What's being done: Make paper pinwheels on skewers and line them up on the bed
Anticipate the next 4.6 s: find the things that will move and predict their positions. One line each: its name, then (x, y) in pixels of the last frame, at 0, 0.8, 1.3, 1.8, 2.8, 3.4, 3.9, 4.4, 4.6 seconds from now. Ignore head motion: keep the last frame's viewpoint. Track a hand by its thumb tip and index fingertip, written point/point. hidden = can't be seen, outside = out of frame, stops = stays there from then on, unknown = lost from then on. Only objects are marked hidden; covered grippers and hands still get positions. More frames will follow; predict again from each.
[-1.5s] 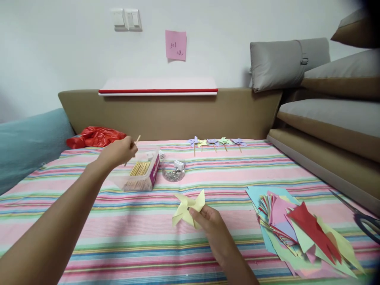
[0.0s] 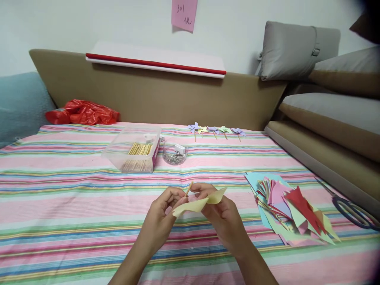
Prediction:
yellow paper pinwheel: (199, 204) (195, 214) (194, 215) (195, 218) (195, 217) (198, 194) (181, 174) (187, 166) (183, 169)
wooden skewer: (185, 195) hidden hidden hidden hidden (179, 226) (178, 202) (186, 192) (182, 194)
left hand: (187, 198)/(185, 202) (185, 209)/(188, 209) (184, 208)/(187, 209) (178, 212)/(185, 211) (174, 216)/(185, 212) (192, 210)/(194, 209) (182, 190)/(183, 190) (181, 189)/(178, 184) (180, 187)/(181, 190)
right hand: (201, 202)/(197, 199) (202, 209)/(198, 209) (202, 209)/(198, 208) (202, 212)/(199, 212) (202, 209)/(203, 209) (204, 189)/(196, 189) (177, 214)/(175, 223) (184, 202)/(183, 211) (182, 206)/(181, 215)

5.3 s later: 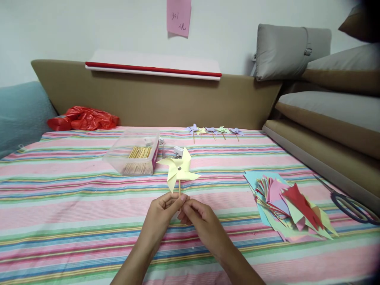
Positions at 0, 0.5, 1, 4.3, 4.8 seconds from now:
yellow paper pinwheel: (179, 169) (174, 167) (172, 167) (236, 130) (236, 130)
wooden skewer: (179, 191) (176, 188) (177, 188) (241, 137) (241, 136)
right hand: (186, 202)/(179, 213) (182, 204)/(173, 211) (182, 202)/(178, 212) (242, 138)/(245, 139) (277, 153)/(277, 156)

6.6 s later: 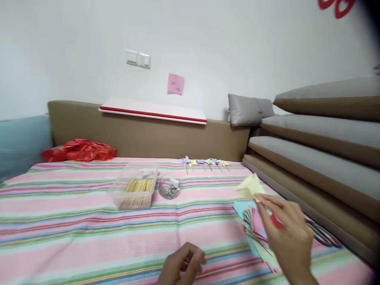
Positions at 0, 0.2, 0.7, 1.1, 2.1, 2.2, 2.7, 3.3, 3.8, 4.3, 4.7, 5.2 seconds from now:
yellow paper square with slits: (252, 188) (187, 215) (181, 229) (186, 228) (191, 230) (191, 231) (191, 231) (198, 249) (208, 224) (199, 230) (197, 230) (197, 234)
right hand: (262, 207)/(258, 201) (203, 230)/(194, 224) (195, 253)/(184, 251) (201, 250)/(192, 245) (201, 237)/(198, 240) (201, 236)/(198, 239) (202, 236)/(206, 232) (202, 245)/(195, 240) (209, 225)/(204, 217) (199, 230)/(194, 219) stops

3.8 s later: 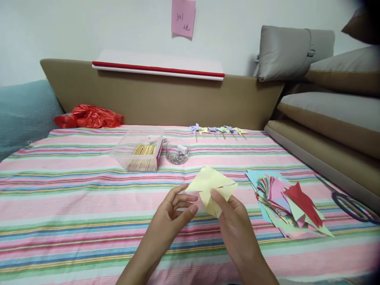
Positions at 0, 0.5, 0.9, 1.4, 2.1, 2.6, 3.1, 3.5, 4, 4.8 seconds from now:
yellow paper square with slits: (211, 188) (199, 194) (197, 194) (197, 197) (197, 197) (195, 193) (193, 195) (192, 198) (190, 199) (180, 192)
left hand: (197, 205)/(191, 186) (195, 198)/(196, 203) (194, 198)/(194, 203) (196, 200)/(198, 203) (195, 199)/(196, 201) (192, 197)/(191, 193) (190, 197)/(189, 199) (189, 197)/(188, 197) (189, 197)/(187, 196) (176, 190)/(177, 190)
right hand: (212, 190)/(207, 182) (200, 194)/(195, 183) (198, 195)/(196, 185) (200, 194)/(192, 184) (201, 192)/(195, 191) (196, 196)/(192, 193) (195, 196)/(190, 195) (194, 197)/(189, 194) (194, 198)/(189, 195) (193, 211)/(188, 211)

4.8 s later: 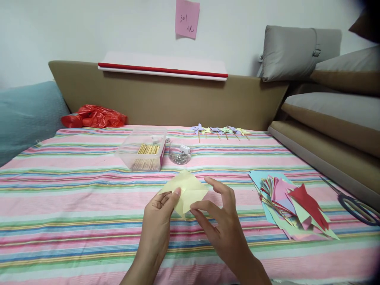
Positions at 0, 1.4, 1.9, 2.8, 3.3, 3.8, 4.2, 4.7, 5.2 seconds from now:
yellow paper square with slits: (184, 191) (193, 193) (199, 203) (206, 191) (194, 194) (185, 193) (188, 194) (192, 194) (194, 195)
left hand: (180, 189)/(181, 189) (194, 197)/(190, 190) (197, 203)/(190, 187) (202, 203)/(199, 194) (190, 194)/(190, 203) (181, 190)/(183, 199) (187, 192)/(186, 202) (192, 196)/(190, 204) (194, 199)/(193, 206)
right hand: (197, 209)/(192, 209) (198, 199)/(201, 205) (206, 202)/(197, 198) (207, 193)/(202, 185) (198, 196)/(197, 189) (205, 209)/(195, 206) (202, 207)/(198, 208) (201, 201)/(202, 206) (200, 200)/(200, 203)

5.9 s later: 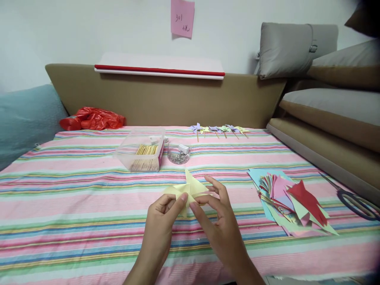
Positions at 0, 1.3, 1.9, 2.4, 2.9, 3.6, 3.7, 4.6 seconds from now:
yellow paper square with slits: (188, 193) (196, 206) (195, 205) (194, 194) (189, 195) (184, 196) (185, 196) (189, 195)
left hand: (186, 196)/(185, 204) (196, 205)/(192, 215) (194, 204)/(191, 203) (195, 196)/(196, 193) (187, 194)/(187, 204) (185, 194)/(184, 204) (185, 195)/(184, 203) (191, 197)/(194, 198)
right hand: (195, 203)/(192, 207) (197, 204)/(192, 202) (197, 202)/(194, 199) (197, 195)/(192, 189) (196, 194)/(192, 195) (198, 213)/(190, 217) (198, 212)/(190, 218) (198, 201)/(198, 204)

